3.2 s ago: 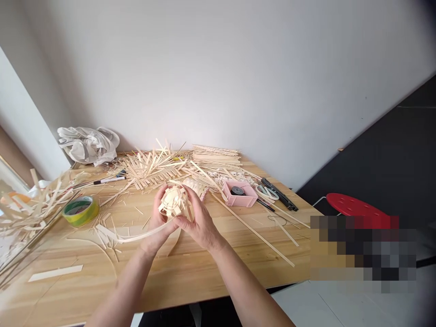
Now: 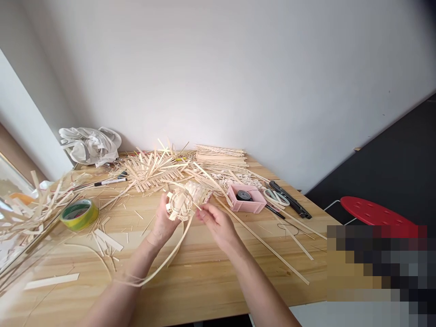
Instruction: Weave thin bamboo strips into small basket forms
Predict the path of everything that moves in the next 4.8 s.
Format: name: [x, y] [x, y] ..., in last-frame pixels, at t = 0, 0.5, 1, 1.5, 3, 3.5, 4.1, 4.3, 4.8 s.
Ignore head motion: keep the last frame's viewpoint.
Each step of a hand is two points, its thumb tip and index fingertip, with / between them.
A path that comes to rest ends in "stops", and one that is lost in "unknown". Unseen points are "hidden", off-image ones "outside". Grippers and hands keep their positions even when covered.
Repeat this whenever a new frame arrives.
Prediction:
small half-woven bamboo basket with trailing strip: [181, 203] [187, 215] [190, 219] [192, 226] [188, 220] [181, 205] [182, 206] [180, 204] [180, 200]
left hand: [185, 209]/[177, 194] [184, 217]/[185, 202] [192, 229]/[193, 211] [190, 237]/[200, 220] [190, 231]/[191, 210] [181, 210]/[176, 192] [174, 206]/[176, 193] [174, 205]/[174, 192] [180, 208]/[178, 191]
right hand: [198, 210]/[194, 209] [201, 199]/[192, 189] [198, 200]/[186, 193] [202, 209]/[183, 206] [202, 206]/[194, 200] [202, 205]/[202, 211] [191, 224]/[190, 229] [192, 220]/[188, 221] [203, 224]/[196, 216]

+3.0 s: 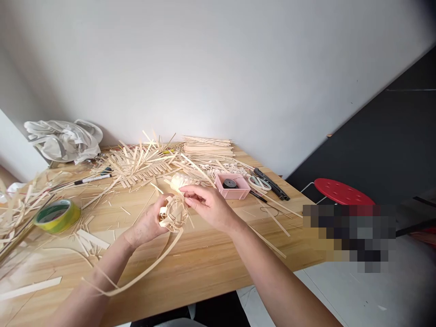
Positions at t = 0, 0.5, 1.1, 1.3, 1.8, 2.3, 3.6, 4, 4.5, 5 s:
small half-woven bamboo basket with trailing strip: [174, 213] [167, 198] [168, 199] [165, 197] [167, 193] [173, 196] [188, 190] [186, 189] [182, 194] [179, 190]
left hand: [177, 223]/[177, 202] [168, 204]/[162, 186] [161, 199]/[162, 187] [160, 199]/[159, 185] [167, 201]/[164, 185] [168, 202]/[166, 191] [176, 198]/[181, 183] [188, 209]/[185, 184] [186, 212]/[188, 203] [174, 203]/[178, 194]
right hand: [187, 197]/[179, 192] [186, 196]/[188, 203] [177, 216]/[177, 221] [177, 212]/[174, 213] [188, 215]/[181, 208] [170, 223]/[168, 230] [181, 195]/[184, 178] [184, 196]/[181, 177] [177, 203]/[171, 182] [190, 195]/[182, 185]

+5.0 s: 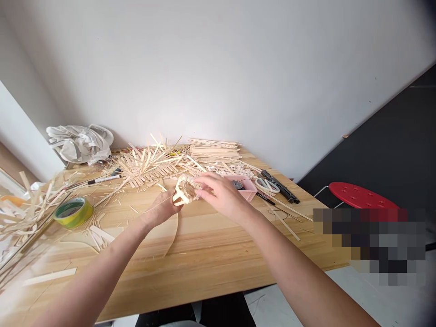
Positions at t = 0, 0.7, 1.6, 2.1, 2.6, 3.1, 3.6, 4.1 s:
small half-woven bamboo basket with trailing strip: [185, 190] [187, 193] [192, 201] [188, 198] [190, 193] [191, 200] [188, 191] [189, 190]
left hand: [181, 203]/[184, 194] [181, 202]/[182, 195] [188, 213]/[191, 202] [185, 209]/[189, 204] [185, 203]/[190, 198] [188, 209]/[200, 200] [192, 199]/[189, 194] [189, 198]/[185, 187]
right hand: [196, 194]/[189, 185] [192, 204]/[194, 207] [191, 192]/[193, 194] [193, 202]/[194, 204] [199, 190]/[193, 191] [196, 193]/[184, 200] [195, 199]/[198, 204] [197, 202]/[200, 208]

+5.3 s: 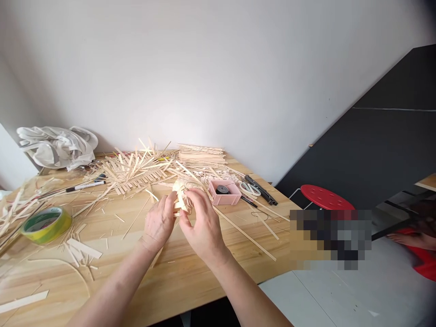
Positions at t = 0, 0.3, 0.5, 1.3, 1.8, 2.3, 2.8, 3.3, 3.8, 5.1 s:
small half-woven bamboo basket with trailing strip: [182, 201] [181, 206] [182, 209] [184, 212] [180, 205] [178, 205] [174, 203] [170, 199] [172, 201] [164, 210]
left hand: [173, 208]/[176, 194] [172, 209]/[176, 197] [175, 213]/[179, 198] [179, 216]/[183, 198] [174, 212]/[177, 193] [175, 211]/[177, 192] [175, 210]/[174, 189] [179, 209]/[172, 196] [180, 212]/[175, 202] [162, 224]/[165, 229]
right hand: [188, 212]/[182, 193] [193, 203]/[189, 190] [200, 191]/[188, 190] [196, 197]/[183, 197] [173, 217]/[180, 182] [178, 210]/[174, 189] [170, 214]/[175, 186] [176, 210]/[176, 214] [179, 207]/[178, 216] [212, 270]/[204, 278]

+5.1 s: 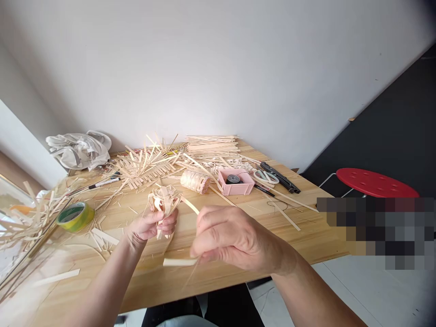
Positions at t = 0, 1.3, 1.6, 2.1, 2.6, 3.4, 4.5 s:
small half-woven bamboo basket with trailing strip: [165, 202] [166, 201] [170, 200] [172, 201] [176, 200] stops
left hand: [162, 215]/[168, 220] [168, 211]/[169, 217] [174, 209]/[175, 211] [178, 210]/[179, 211] [183, 209]/[183, 213] [183, 207]/[180, 210] [180, 205]/[182, 208]
right hand: [197, 258]/[192, 265] [197, 221]/[178, 219] [206, 211]/[186, 207] [199, 204]/[184, 202] [192, 204]/[187, 209] [193, 205]/[192, 196] [192, 199]/[188, 205]

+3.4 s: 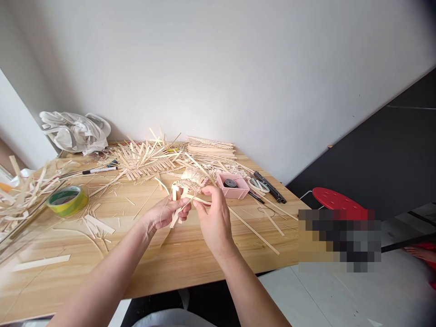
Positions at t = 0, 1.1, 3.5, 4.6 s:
small half-woven bamboo basket with trailing strip: [184, 193] [180, 192] [185, 188] [187, 183]
left hand: [191, 201]/[185, 204] [187, 199]/[186, 203] [194, 198]/[189, 195] [193, 191]/[185, 179]
right hand: [199, 200]/[199, 192] [197, 195]/[193, 201] [183, 213]/[184, 221] [204, 200]/[203, 209]

